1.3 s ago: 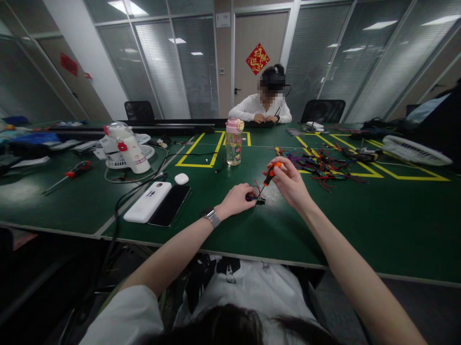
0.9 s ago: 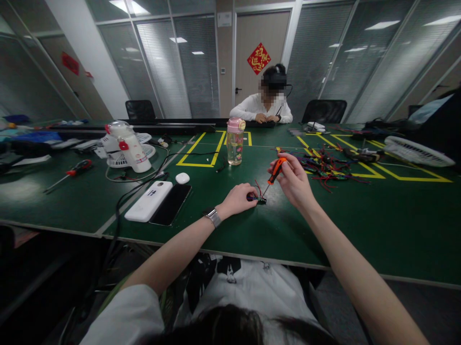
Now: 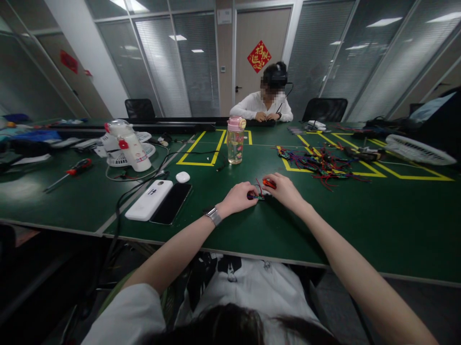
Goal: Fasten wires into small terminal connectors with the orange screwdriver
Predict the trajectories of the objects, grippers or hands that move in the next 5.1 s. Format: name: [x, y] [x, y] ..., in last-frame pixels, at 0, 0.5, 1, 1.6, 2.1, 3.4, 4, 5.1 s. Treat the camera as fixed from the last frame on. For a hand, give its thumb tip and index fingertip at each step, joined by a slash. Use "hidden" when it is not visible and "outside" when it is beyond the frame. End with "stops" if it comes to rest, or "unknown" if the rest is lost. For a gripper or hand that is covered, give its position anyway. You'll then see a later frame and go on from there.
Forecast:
right hand: [264, 186]/[262, 182] [266, 189]/[264, 187] [260, 199]/[256, 196] [261, 199]/[257, 199] [263, 193]/[258, 193] [258, 191]/[257, 193] stops

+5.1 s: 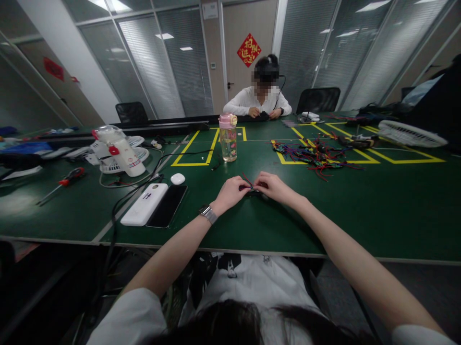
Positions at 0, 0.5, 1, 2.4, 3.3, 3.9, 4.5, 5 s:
small terminal connector with wires: [253, 192] [253, 192] [254, 194] [251, 193] [337, 212] [422, 192] [444, 190] [440, 191]
right hand: [255, 187]/[254, 190] [257, 184]/[254, 188] [274, 192]/[270, 186] [255, 197]/[250, 192] [341, 218]/[336, 214] [421, 201]/[430, 204] [431, 187]/[443, 188] [355, 164]/[352, 160]

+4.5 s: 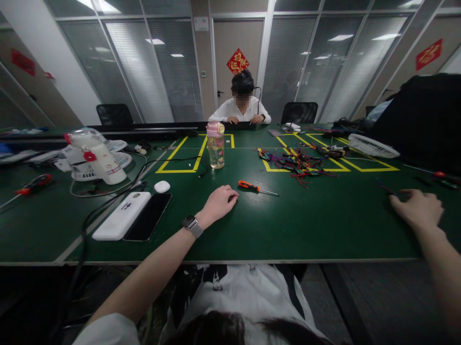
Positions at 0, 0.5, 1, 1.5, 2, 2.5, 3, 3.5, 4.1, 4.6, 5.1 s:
orange and black screwdriver: [257, 190] [257, 190] [257, 190] [257, 190] [257, 190] [257, 190] [257, 190] [257, 190] [252, 186] [267, 172] [256, 179]
small terminal connector with wires: hidden hidden [314, 174] [316, 176] [328, 181] [283, 187] [245, 203] stops
left hand: [236, 197]/[239, 198] [236, 197]/[239, 198] [237, 198]/[239, 199] [237, 197]/[239, 199] [236, 198]/[239, 200] [237, 197]/[239, 199] [238, 197]/[241, 197] [242, 206]/[242, 205] stops
right hand: [390, 193]/[399, 194] [330, 172]/[327, 169] [317, 176]/[313, 175] [319, 178]/[315, 179] [331, 183]/[328, 183] [286, 187]/[282, 189] [250, 207]/[246, 206] [248, 197]/[246, 198] [252, 189]/[252, 189] [263, 170]/[266, 171] [253, 179]/[255, 179]

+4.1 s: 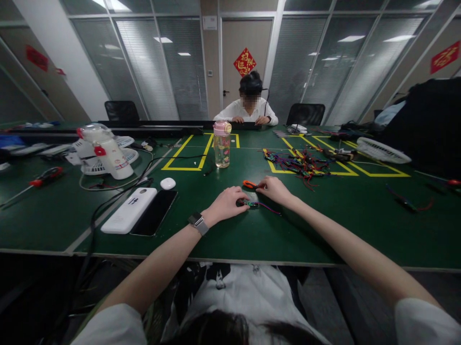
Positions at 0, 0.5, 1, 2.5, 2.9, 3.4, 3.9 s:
orange and black screwdriver: [258, 187] [275, 173] [264, 181] [245, 186] [249, 187] stops
small terminal connector with wires: [253, 204] [252, 205] [253, 205] [246, 205] stops
left hand: [248, 207]/[250, 202] [247, 206]/[247, 205] [247, 206]/[248, 205] [245, 165]/[252, 164] [253, 169]/[256, 166] stops
right hand: [257, 190]/[257, 190] [270, 170]/[274, 172] [260, 179]/[262, 180] [250, 207]/[251, 206] [250, 206]/[250, 206] stops

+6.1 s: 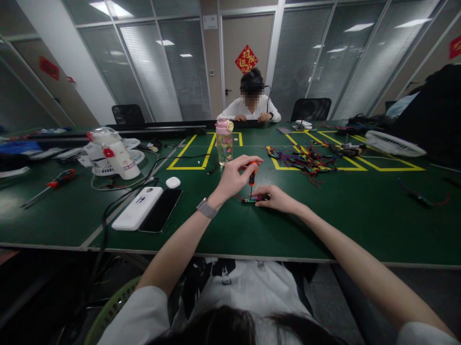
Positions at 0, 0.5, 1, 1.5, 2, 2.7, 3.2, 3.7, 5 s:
left hand: [258, 163]/[264, 164] [256, 163]/[265, 164] [253, 161]/[261, 162] [254, 160]/[261, 164] [258, 165]/[256, 164] [259, 168]/[260, 161] [257, 166]/[260, 161] [249, 160]/[254, 155] [247, 161]/[255, 157]

